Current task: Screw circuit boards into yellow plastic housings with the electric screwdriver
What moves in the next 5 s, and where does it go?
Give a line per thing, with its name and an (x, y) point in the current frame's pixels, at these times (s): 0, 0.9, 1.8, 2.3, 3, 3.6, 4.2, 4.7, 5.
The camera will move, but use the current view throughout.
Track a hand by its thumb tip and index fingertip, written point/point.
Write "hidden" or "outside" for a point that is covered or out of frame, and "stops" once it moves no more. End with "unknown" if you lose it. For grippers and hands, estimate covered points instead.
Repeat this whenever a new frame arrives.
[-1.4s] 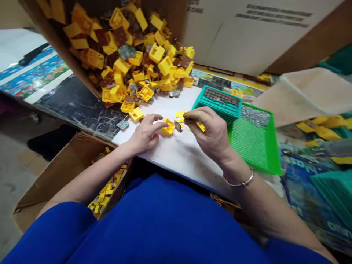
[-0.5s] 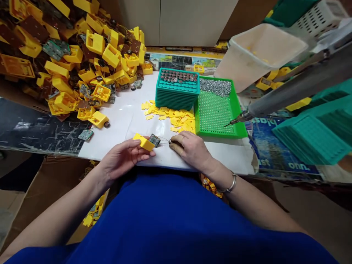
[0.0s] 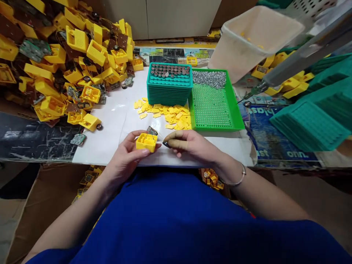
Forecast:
yellow plastic housing: (146, 142) (157, 145) (151, 148) (155, 143) stops
small green circuit board: (152, 131) (159, 129) (163, 139) (166, 145) (154, 154) (153, 154) (152, 149) (151, 142) (154, 142)
left hand: (151, 151)/(147, 135) (167, 156)/(158, 135) (161, 151)/(158, 140) (160, 146)/(163, 132) (155, 141)/(156, 133) (157, 144)/(157, 135) (153, 144)/(157, 134) (149, 141)/(155, 131) (153, 142)/(158, 132)
right hand: (165, 143)/(164, 144) (162, 148)/(164, 150) (169, 145)/(152, 140) (164, 148)/(151, 133) (166, 158)/(158, 154) (162, 158)/(156, 155) (155, 148)/(150, 145) (154, 142)/(148, 137) (156, 141)/(150, 138)

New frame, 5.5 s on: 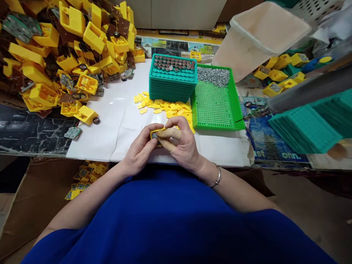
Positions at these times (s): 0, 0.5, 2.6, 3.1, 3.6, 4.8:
yellow plastic housing: (157, 136) (169, 136) (187, 145) (188, 146) (185, 144) (177, 137)
small green circuit board: (156, 136) (170, 137) (187, 145) (188, 146) (185, 144) (180, 143)
grey electric screwdriver: (311, 89) hidden (303, 98) (298, 91) (292, 83) (292, 83)
left hand: (158, 139)/(162, 128) (172, 135)/(174, 128) (188, 143)/(192, 137) (188, 143)/(195, 140) (185, 142)/(190, 136) (180, 146)/(181, 130)

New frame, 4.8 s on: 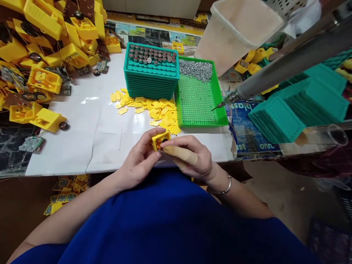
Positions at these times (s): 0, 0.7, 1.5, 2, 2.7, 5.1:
yellow plastic housing: (161, 142) (162, 144) (160, 146) (160, 144) (171, 139) (144, 140)
small green circuit board: (164, 149) (162, 148) (160, 146) (160, 144) (171, 139) hidden
grey electric screwdriver: (291, 66) (291, 66) (291, 66) (291, 66) (318, 62) hidden
left hand: (164, 152)/(165, 132) (162, 152)/(170, 135) (160, 146)/(165, 134) (161, 146)/(165, 134) (173, 138)/(175, 131) (154, 135)/(148, 125)
right hand: (171, 154)/(162, 153) (166, 147)/(167, 136) (163, 144)/(163, 143) (303, 70)/(328, 53) (251, 82)/(226, 100) (172, 98)/(171, 80)

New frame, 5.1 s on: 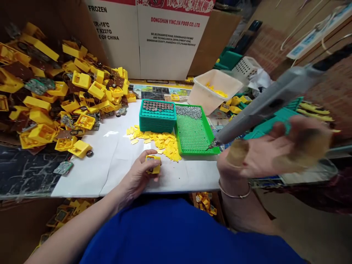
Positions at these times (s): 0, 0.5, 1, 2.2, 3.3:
yellow plastic housing: (153, 164) (152, 164) (150, 164) (144, 162) (141, 161)
left hand: (162, 160)/(157, 152) (153, 160)/(156, 155) (146, 157)/(150, 154) (152, 171)/(145, 154) (148, 169)/(143, 153)
right hand: (174, 135)/(173, 124) (156, 109)/(152, 110) (155, 110)/(154, 113) (144, 162)/(148, 158) (143, 161)/(145, 161)

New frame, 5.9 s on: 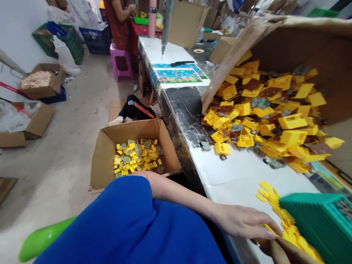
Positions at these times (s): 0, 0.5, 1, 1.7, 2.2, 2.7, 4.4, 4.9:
yellow plastic housing: (269, 233) (281, 237) outside outside outside outside hidden hidden
yellow plastic housing: (222, 149) (222, 149) (222, 149) (222, 149) (222, 149) (222, 149) (226, 143) (223, 138)
small green circuit board: (206, 146) (206, 146) (206, 146) (206, 146) (206, 146) (206, 146) (206, 146) (221, 155)
left hand: (277, 243)/(278, 243) (296, 245)/(293, 248) outside outside outside outside (237, 147)/(242, 151) (231, 149)/(245, 146)

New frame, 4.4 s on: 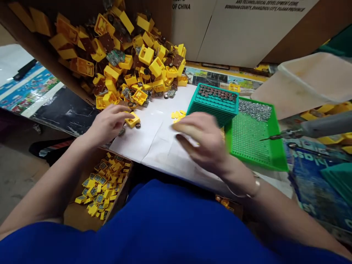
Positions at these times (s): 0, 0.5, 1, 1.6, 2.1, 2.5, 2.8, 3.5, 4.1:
yellow plastic housing: (133, 120) (130, 116) (150, 132) (178, 156) (189, 154) (190, 150) (190, 153) (188, 152) (184, 159)
small green circuit board: (121, 131) (135, 133) (155, 137) (183, 142) (200, 141) (202, 138) (200, 143) (199, 139) (199, 148)
left hand: (128, 122)/(136, 120) (133, 124)/(139, 111) (181, 151)/(183, 154) (178, 162)/(180, 145) (200, 165)/(197, 148) (206, 160)/(199, 144) (207, 164)/(199, 149) (205, 159)/(195, 144) (196, 167)/(199, 153)
right hand: (178, 137)/(166, 135) (148, 117)/(142, 116) (194, 152)/(195, 145) (197, 157)/(197, 156) (204, 160)/(199, 157) (202, 158)/(196, 157) (198, 157)/(198, 160) (210, 149)/(201, 146) (203, 156)/(193, 146)

